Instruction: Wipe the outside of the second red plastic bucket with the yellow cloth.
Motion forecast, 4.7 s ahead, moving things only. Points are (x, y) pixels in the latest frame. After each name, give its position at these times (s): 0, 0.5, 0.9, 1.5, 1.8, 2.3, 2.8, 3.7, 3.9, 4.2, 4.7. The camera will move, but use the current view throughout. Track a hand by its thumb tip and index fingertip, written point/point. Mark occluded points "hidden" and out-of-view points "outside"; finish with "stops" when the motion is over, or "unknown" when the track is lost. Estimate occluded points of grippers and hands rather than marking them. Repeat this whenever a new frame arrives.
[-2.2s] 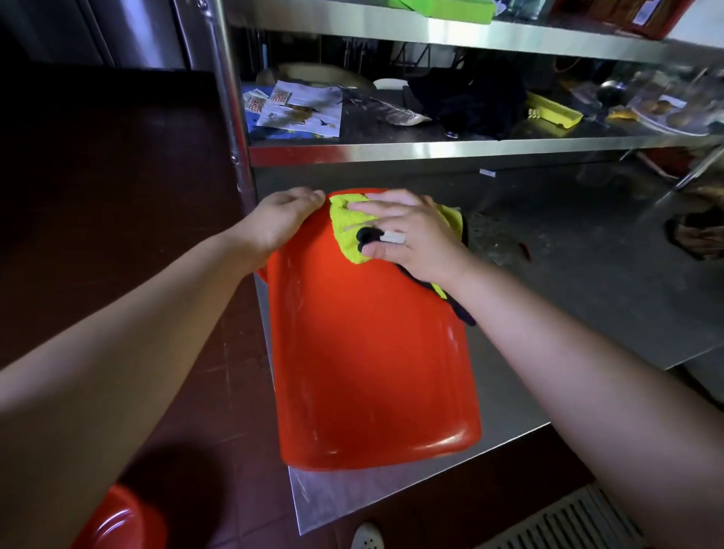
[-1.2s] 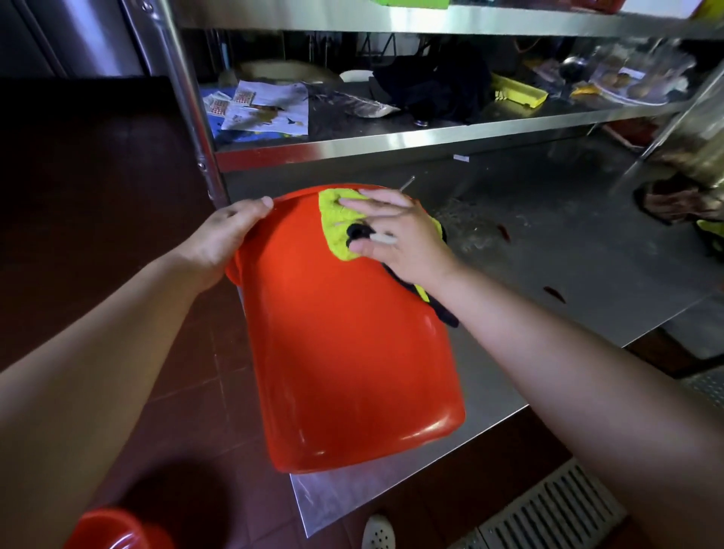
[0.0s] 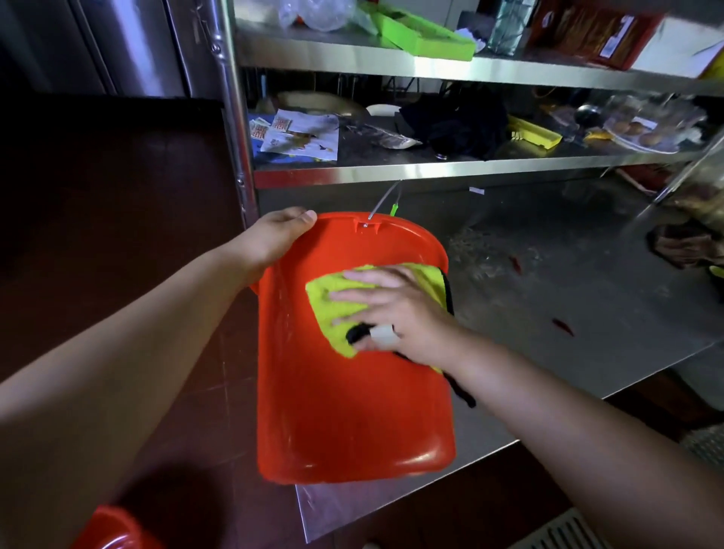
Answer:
red plastic bucket with wire handle: (353, 349) (358, 337) (359, 334) (366, 341) (357, 344) (352, 348) (340, 351) (334, 355) (329, 359) (339, 362) (353, 352)
yellow cloth with black trim: (371, 306) (385, 337) (393, 348) (386, 272) (393, 374) (364, 262) (379, 382) (357, 314) (375, 409) (375, 416) (358, 253)
left hand: (315, 211)/(322, 227) (286, 222)/(291, 242) (289, 223)/(302, 238) (344, 200)/(347, 187) (346, 206)/(336, 209) (325, 209)/(324, 213) (295, 221)/(299, 227) (257, 245)/(270, 264) (242, 251)/(259, 252) (303, 217)/(300, 214) (303, 217)/(301, 218)
right hand: (349, 344)/(337, 323) (348, 389)/(345, 367) (372, 395)/(359, 371) (348, 294)/(344, 277) (362, 433)/(351, 408) (342, 284)/(333, 262) (355, 441)/(338, 410) (335, 357)/(332, 344) (352, 477)/(334, 452) (364, 457)/(339, 464) (338, 269)/(338, 256)

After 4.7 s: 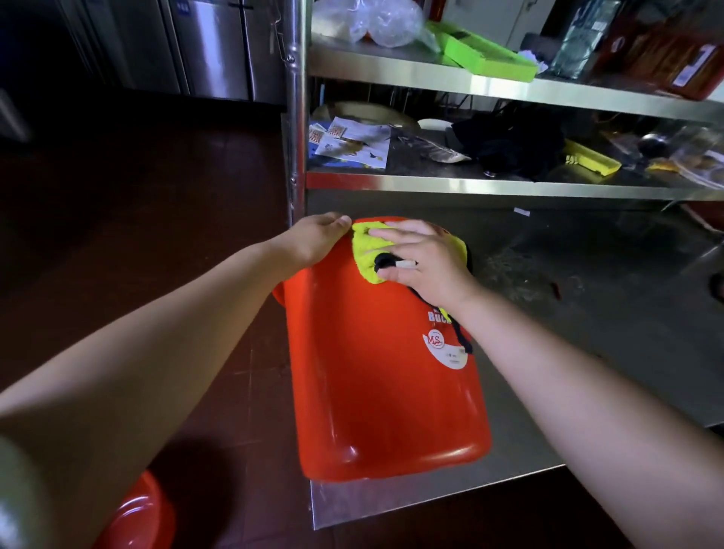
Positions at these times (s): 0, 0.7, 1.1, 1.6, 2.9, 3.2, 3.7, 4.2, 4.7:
red plastic bucket with wire handle: (382, 351) (372, 352) (372, 352) (365, 356) (357, 364) (362, 357) (363, 353) (372, 343) (386, 337)
yellow cloth with black trim: (398, 256) (408, 357) (391, 255) (421, 270) (419, 276) (392, 322) (458, 330) (438, 373) (459, 384)
left hand: (350, 217)/(347, 219) (329, 221)/(341, 228) (307, 226)/(322, 241) (279, 242)/(283, 267) (316, 232)/(325, 252) (349, 223)/(353, 241) (353, 242)/(338, 250) (379, 246)/(365, 242) (377, 245)/(353, 253)
right hand: (378, 269)/(379, 257) (391, 401)/(379, 368) (371, 267)/(369, 249) (402, 255)/(406, 256) (398, 257)/(400, 270) (342, 345)/(332, 300) (438, 306)/(449, 331) (390, 388)/(387, 340) (414, 400)/(406, 363)

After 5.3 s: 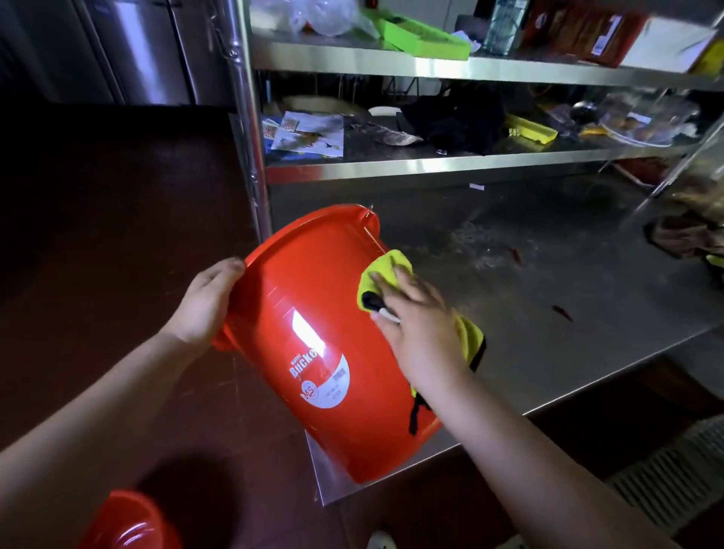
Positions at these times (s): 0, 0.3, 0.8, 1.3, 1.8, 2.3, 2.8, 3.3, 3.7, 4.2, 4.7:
red plastic bucket with wire handle: (334, 340) (326, 350) (360, 326) (373, 314) (383, 312) (343, 284) (336, 279) (346, 272) (369, 269) (368, 271) (372, 267)
yellow cloth with black trim: (413, 308) (332, 350) (407, 287) (384, 268) (464, 303) (432, 216) (400, 305) (412, 308) (447, 294) (443, 297) (438, 307)
left hand: (245, 261)/(254, 283) (274, 211)/(277, 244) (277, 251)/(278, 288) (294, 237)/(297, 273) (325, 253)/(305, 262) (344, 274)/(325, 254) (235, 259)/(193, 278) (336, 306)/(325, 319) (316, 255)/(298, 280) (322, 273)/(310, 302) (355, 297)/(348, 316)
right hand: (370, 313)/(371, 283) (295, 387)/(274, 362) (366, 288)/(368, 264) (341, 271)/(343, 240) (448, 272)/(450, 281) (416, 215)/(425, 215) (364, 308)/(371, 284) (340, 299)/(366, 306) (416, 287)/(428, 299) (407, 299)/(416, 299) (379, 295)/(400, 311)

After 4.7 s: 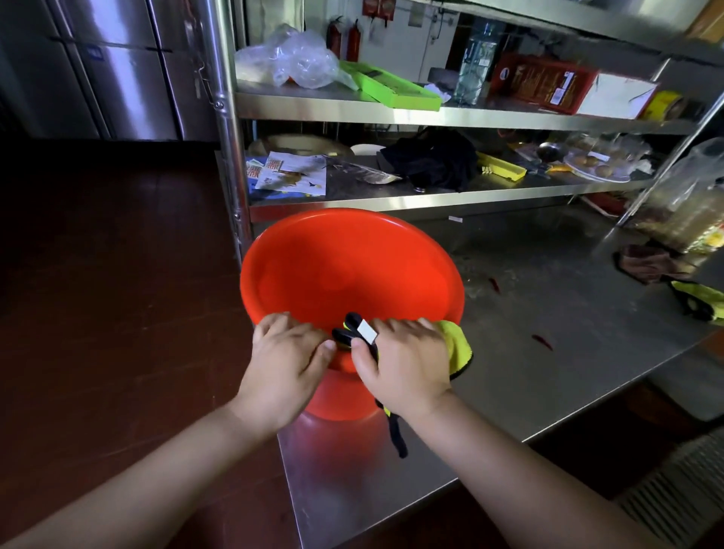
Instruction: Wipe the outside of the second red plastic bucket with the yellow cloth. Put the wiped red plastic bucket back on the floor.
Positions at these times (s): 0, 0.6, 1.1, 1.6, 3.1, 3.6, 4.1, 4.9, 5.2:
red plastic bucket with wire handle: (351, 308) (356, 303) (359, 301) (363, 296) (218, 382) outside outside (124, 412) (160, 415)
yellow cloth with black trim: (416, 346) (421, 337) (423, 323) (413, 343) (365, 339) (402, 413) (399, 421) (399, 421) hidden
left hand: (334, 340)/(329, 358) (342, 339)/(332, 351) (299, 288)/(296, 320) (349, 333)/(336, 358) (94, 471)/(92, 453) outside outside (77, 458)/(65, 463) (127, 453)/(121, 455)
right hand: (358, 336)/(379, 351) (374, 327)/(390, 341) (407, 318)/(414, 315) (371, 340)/(384, 338) (359, 385)/(374, 364) (360, 426)/(377, 402) (302, 509)/(298, 475) (145, 500)/(146, 479) (183, 457)/(177, 456)

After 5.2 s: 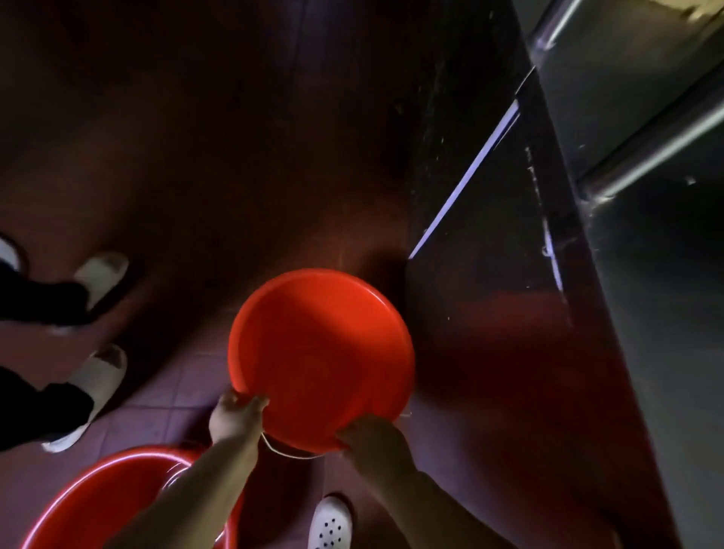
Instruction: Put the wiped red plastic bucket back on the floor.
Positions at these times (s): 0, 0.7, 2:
red plastic bucket with wire handle: (320, 360) (339, 336) (284, 404)
red plastic basin: (127, 512) (127, 512) (184, 525)
left hand: (265, 396)/(256, 393) (299, 380)/(298, 369) outside
right hand: (342, 442)/(330, 427) (361, 428)/(358, 413) outside

